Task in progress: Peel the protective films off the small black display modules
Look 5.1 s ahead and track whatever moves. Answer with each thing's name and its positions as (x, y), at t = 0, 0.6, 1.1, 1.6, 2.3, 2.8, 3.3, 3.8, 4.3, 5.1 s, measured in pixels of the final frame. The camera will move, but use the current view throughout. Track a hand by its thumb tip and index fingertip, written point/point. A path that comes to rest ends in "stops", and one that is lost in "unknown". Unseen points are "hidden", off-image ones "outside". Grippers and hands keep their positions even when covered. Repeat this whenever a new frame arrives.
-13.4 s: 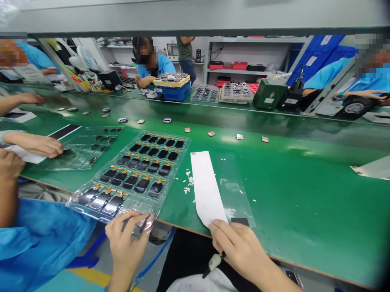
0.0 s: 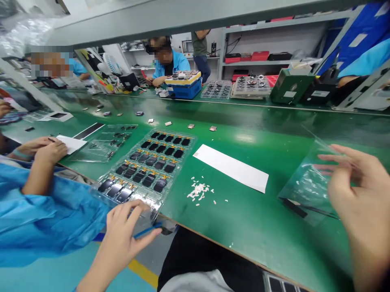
clear plastic film sheet: hidden (200, 172) (201, 172) (179, 164) (194, 171) (191, 178) (264, 172) (262, 173) (310, 251) (285, 257)
clear tray of black display modules: (146, 170) (141, 164) (139, 163) (138, 162) (142, 166) (142, 169) (142, 169) (145, 170) (144, 166) (144, 166)
left hand: (159, 222)/(151, 210) (133, 206)/(128, 204) (129, 199)/(123, 197) (124, 196)/(118, 195) (134, 205)/(129, 203) (147, 217)/(140, 216) (144, 212)/(139, 217) (148, 214)/(142, 223) (149, 226)/(152, 235) (188, 222)/(203, 235)

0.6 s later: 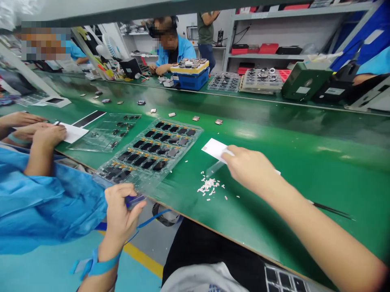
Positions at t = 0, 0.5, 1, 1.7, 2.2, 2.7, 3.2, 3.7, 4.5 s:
clear plastic film sheet: (217, 167) (216, 167) (193, 158) (210, 166) (208, 173) (290, 170) (287, 171) (334, 253) (314, 260)
left hand: (145, 200)/(138, 197) (141, 193)/(134, 190) (136, 189)/(129, 188) (146, 198)/(139, 196) (157, 211)/(149, 210) (152, 205)/(147, 211) (157, 207)/(151, 216) (160, 220)/(163, 229) (198, 217)/(214, 230)
right hand: (234, 162)/(227, 161) (196, 165)/(192, 168) (179, 171)/(173, 170) (185, 173)/(182, 174) (234, 174)/(215, 170) (293, 166)/(286, 155) (290, 172)/(283, 161) (286, 180)/(285, 168) (210, 189)/(201, 177)

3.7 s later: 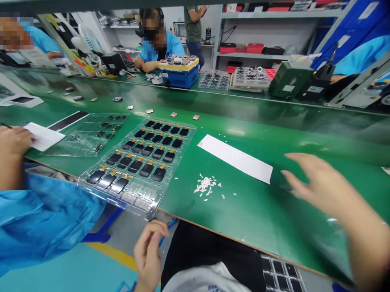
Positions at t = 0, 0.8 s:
clear plastic film sheet: (326, 239) (311, 250)
left hand: (156, 226)/(159, 235) (195, 218)/(212, 230)
right hand: (279, 174)/(277, 163) (207, 188)/(198, 177)

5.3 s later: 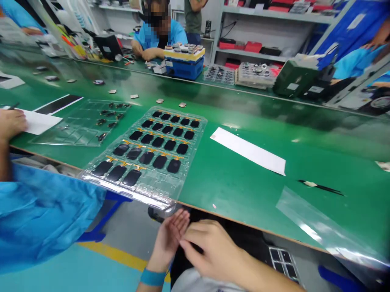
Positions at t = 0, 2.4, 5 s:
long white backing sheet: (249, 151) (255, 156) hidden
left hand: (177, 209)/(182, 207) (221, 237)/(228, 225) unknown
right hand: (181, 239)/(179, 240) (282, 165)/(278, 159) unknown

